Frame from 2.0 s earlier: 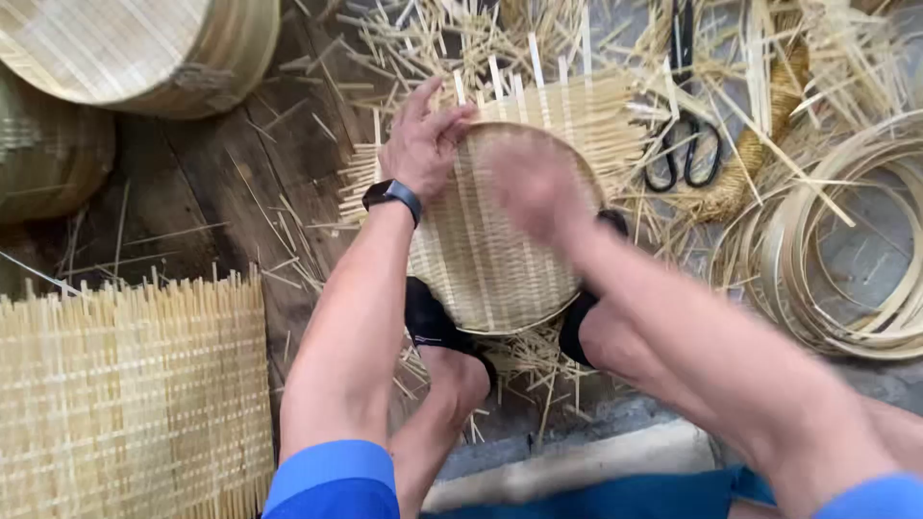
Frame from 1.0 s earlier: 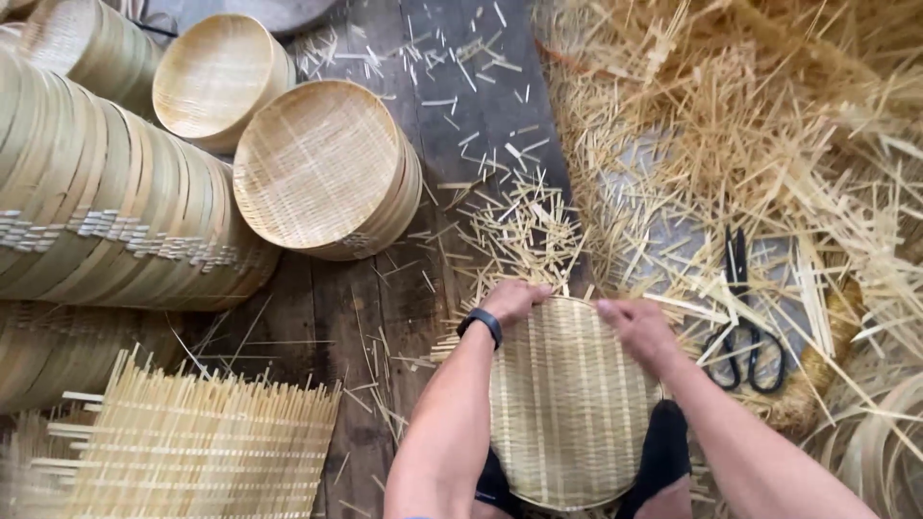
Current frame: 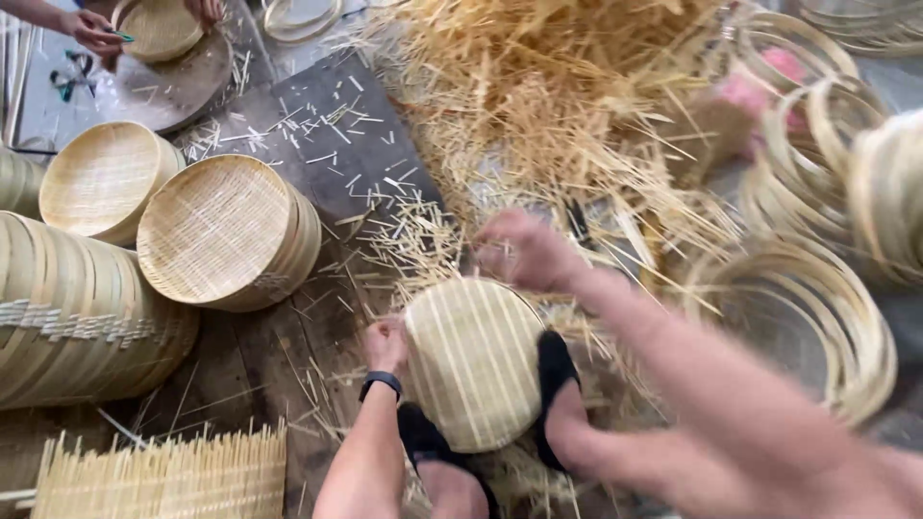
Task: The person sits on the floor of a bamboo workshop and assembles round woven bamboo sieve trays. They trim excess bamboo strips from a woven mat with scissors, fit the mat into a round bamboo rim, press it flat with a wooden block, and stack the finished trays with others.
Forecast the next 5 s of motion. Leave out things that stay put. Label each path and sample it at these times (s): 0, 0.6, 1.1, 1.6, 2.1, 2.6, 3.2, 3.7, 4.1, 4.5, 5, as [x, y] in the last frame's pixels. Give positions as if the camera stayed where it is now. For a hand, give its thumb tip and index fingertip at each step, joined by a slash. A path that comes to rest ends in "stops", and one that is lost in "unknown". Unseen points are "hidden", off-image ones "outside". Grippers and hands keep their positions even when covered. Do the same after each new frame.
round woven bamboo tray: [472, 363] [476, 351] [474, 290] [489, 352] [473, 349] [467, 351] [470, 349] [469, 347] [477, 346] [482, 357] [481, 355]
dark round wooden mold block: hidden hidden hidden [489, 352] [471, 349] [466, 350] [468, 349] [468, 346] [476, 346] [482, 357] [482, 353]
black scissors: [580, 228] [580, 228] [580, 228] [580, 228] [580, 228] [591, 290] [594, 324] [542, 287] [561, 279] [552, 280] [554, 279]
left hand: [394, 312]/[401, 337] [397, 365]/[389, 364] [346, 338]/[367, 328] [408, 334]/[368, 348] [512, 347]/[446, 319] [498, 333]/[416, 339] [506, 341]/[426, 322] [508, 347]/[428, 322] [509, 362]/[442, 314] [508, 376]/[453, 312] [521, 367]/[458, 312]
right hand: [480, 257]/[476, 241] [561, 340]/[564, 320] [585, 257]/[579, 274] [587, 305]/[582, 307] [611, 300]/[634, 274] [626, 312]/[618, 322] [621, 358]/[642, 361] [597, 314]/[612, 317] [595, 307]/[606, 304] [582, 299]/[592, 297] [584, 297]/[597, 300]

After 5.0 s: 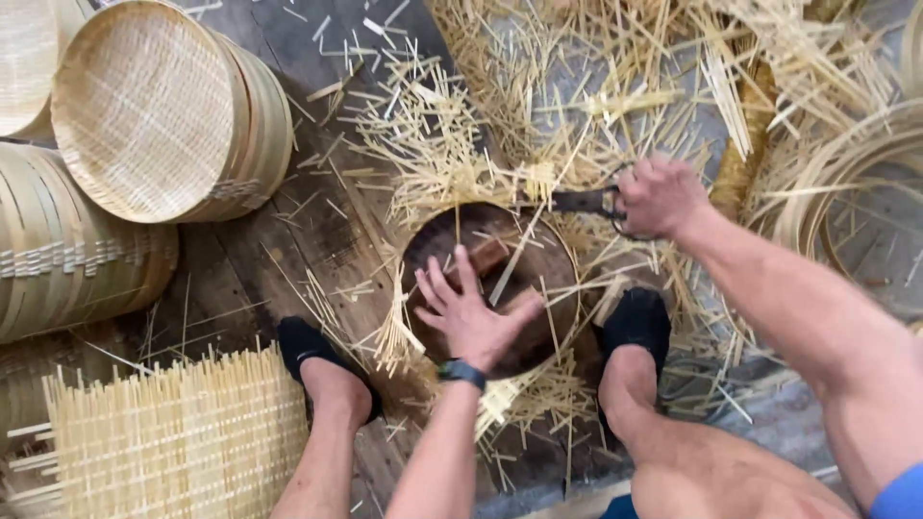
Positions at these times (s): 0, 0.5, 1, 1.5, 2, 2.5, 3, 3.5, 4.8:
black scissors: [584, 200] [576, 206] [574, 196] [564, 204] [564, 211] [556, 206] [539, 199] hidden hidden
left hand: [539, 300]/[455, 240] [541, 328]/[492, 246] [515, 263]/[436, 284] [533, 292]/[456, 255] [528, 326]/[475, 260] [508, 326]/[497, 267] [505, 334]/[516, 284] [495, 344]/[521, 305] [476, 359]/[501, 343]
right hand: [626, 191]/[644, 194] [618, 192]/[639, 201] [625, 199]/[647, 179] [610, 206]/[621, 185] [618, 187]/[620, 180] [595, 195]/[619, 196] [592, 197]/[602, 193] [602, 172]/[606, 170] [562, 181]/[584, 177]

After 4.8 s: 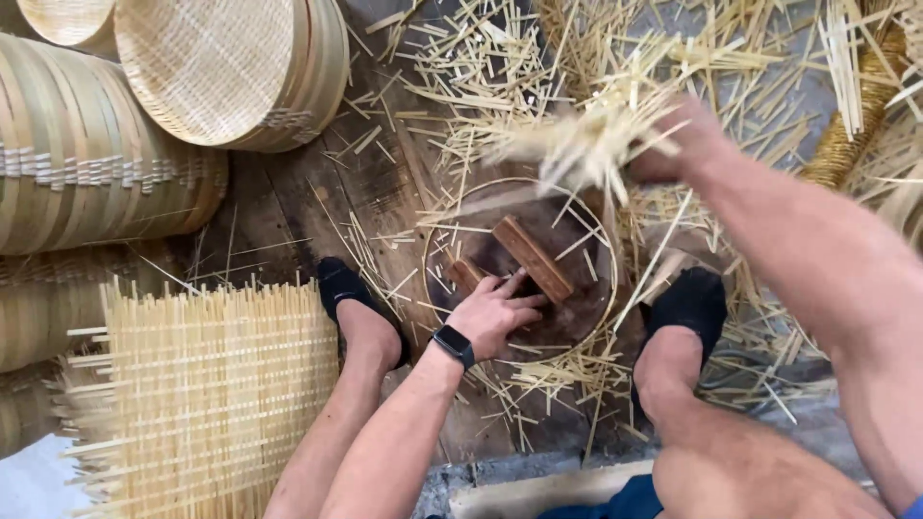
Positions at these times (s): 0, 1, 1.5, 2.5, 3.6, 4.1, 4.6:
round woven bamboo tray: [521, 270] [540, 275] [538, 274] [530, 249] [459, 204] [471, 165] [440, 203]
dark round wooden mold block: [521, 268] [539, 277] [539, 277] [531, 248] [510, 214] [586, 188] [568, 247]
left hand: [506, 332]/[535, 320] [523, 183]/[510, 184] [451, 200]/[440, 193] [460, 297]/[462, 314] [470, 274]/[429, 222] [414, 213]/[425, 180] [294, 203]/[337, 205]
right hand: [624, 154]/[648, 152] [603, 234]/[616, 234] [613, 251]/[627, 238] [622, 237]/[630, 243] [506, 286]/[512, 206] [617, 210]/[617, 188] [639, 239]/[598, 241]

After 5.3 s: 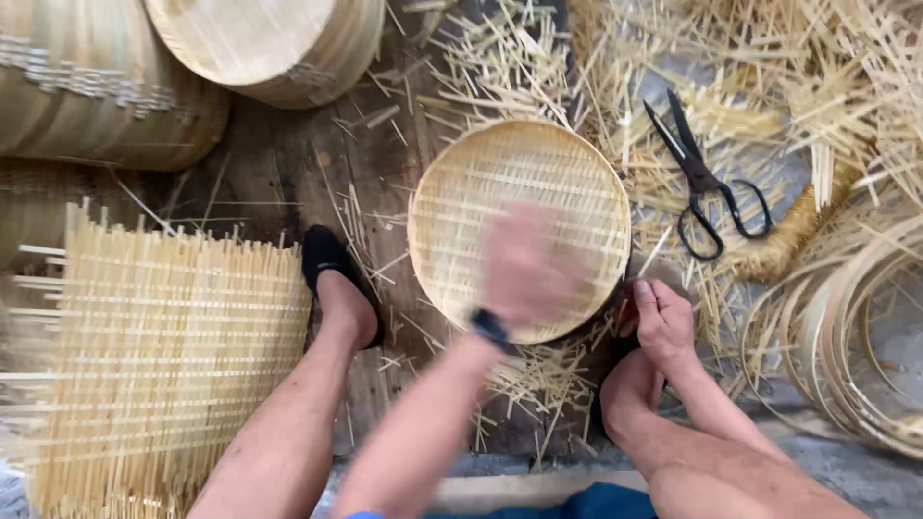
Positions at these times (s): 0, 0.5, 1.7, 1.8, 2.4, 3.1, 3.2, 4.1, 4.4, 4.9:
round woven bamboo tray: [519, 231] [492, 114] outside outside hidden hidden hidden hidden hidden hidden
dark round wooden mold block: [570, 329] [543, 255] [507, 211] [507, 211] [507, 211] [507, 211] [507, 211] hidden hidden hidden
square woven bamboo mat: [170, 353] [170, 353] [170, 353] [170, 353] [143, 340] outside outside [483, 226] [119, 212] [165, 376]
square woven bamboo mat: hidden hidden hidden hidden hidden hidden hidden [497, 257] [501, 233] [503, 230]
square woven bamboo mat: hidden hidden hidden hidden hidden [92, 329] [124, 324] [143, 236] stops
left hand: [592, 254]/[567, 217] [466, 220]/[475, 209] [278, 179]/[202, 126] [277, 255]/[197, 203] [253, 327]/[197, 284] [182, 307]/[131, 284] [191, 304]/[147, 277] [498, 321]/[504, 314] [416, 305]/[411, 289] [353, 288]/[315, 264]
right hand: [638, 287]/[622, 289] [644, 279]/[629, 283] [631, 274]/[620, 293] [614, 272]/[608, 294] [563, 289]/[559, 302] [570, 288]/[565, 297] [573, 286]/[567, 297] [649, 209]/[616, 219] [621, 249]/[622, 239] [618, 238]/[625, 225]

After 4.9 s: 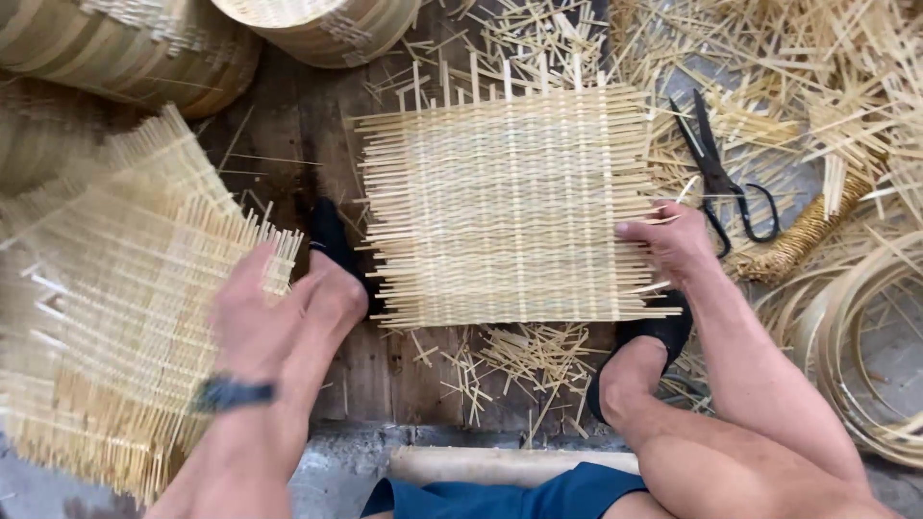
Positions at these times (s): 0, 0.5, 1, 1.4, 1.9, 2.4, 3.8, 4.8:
square woven bamboo mat: [512, 206] [519, 211] [514, 210] [516, 207] [519, 183] [517, 188] [516, 214] [516, 214]
thin bamboo rim hoop: hidden hidden hidden hidden hidden outside [533, 193] [526, 233]
left hand: [364, 238]/[326, 209] [417, 229]/[406, 223] [419, 230]/[401, 212] [498, 308]/[536, 231] [509, 301]/[540, 227] [510, 312]/[538, 230] [382, 179]/[397, 199] [421, 209]/[415, 186]
right hand: [621, 227]/[628, 216] [619, 232]/[627, 216] [617, 228]/[624, 214] [613, 226]/[626, 214] [627, 223]/[644, 210] [814, 391]/[831, 387] [683, 127]/[660, 128] [634, 191]/[636, 174]

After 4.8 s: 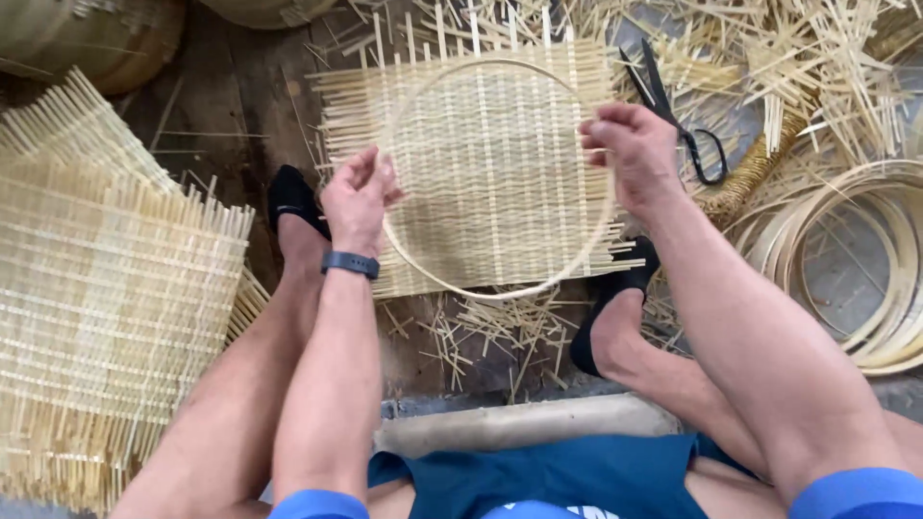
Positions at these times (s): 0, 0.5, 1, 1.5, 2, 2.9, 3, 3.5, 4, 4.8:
square woven bamboo mat: [483, 166] [483, 166] [483, 166] [483, 166] [483, 166] [486, 167] [482, 152] [492, 183] [480, 203] [477, 201]
thin bamboo rim hoop: [498, 179] [484, 157] [490, 173] [495, 167] [489, 166] [490, 185] [486, 161] [493, 189] [480, 205] [477, 201]
left hand: [387, 165]/[377, 143] [372, 184]/[372, 158] [384, 183]/[381, 168] [393, 191]/[388, 178] [386, 188]/[379, 178] [459, 67]/[463, 65] [461, 62]/[462, 66] [463, 78]/[446, 103] [408, 103]/[402, 140] [378, 179]/[382, 186]
right hand: [600, 122]/[600, 107] [580, 149]/[588, 126] [588, 150]/[596, 144] [588, 150]/[597, 141] [589, 150]/[597, 140] [489, 82]/[485, 55] [492, 67]/[487, 59] [524, 89]/[524, 101] [531, 105]/[535, 124] [566, 179]/[572, 173]

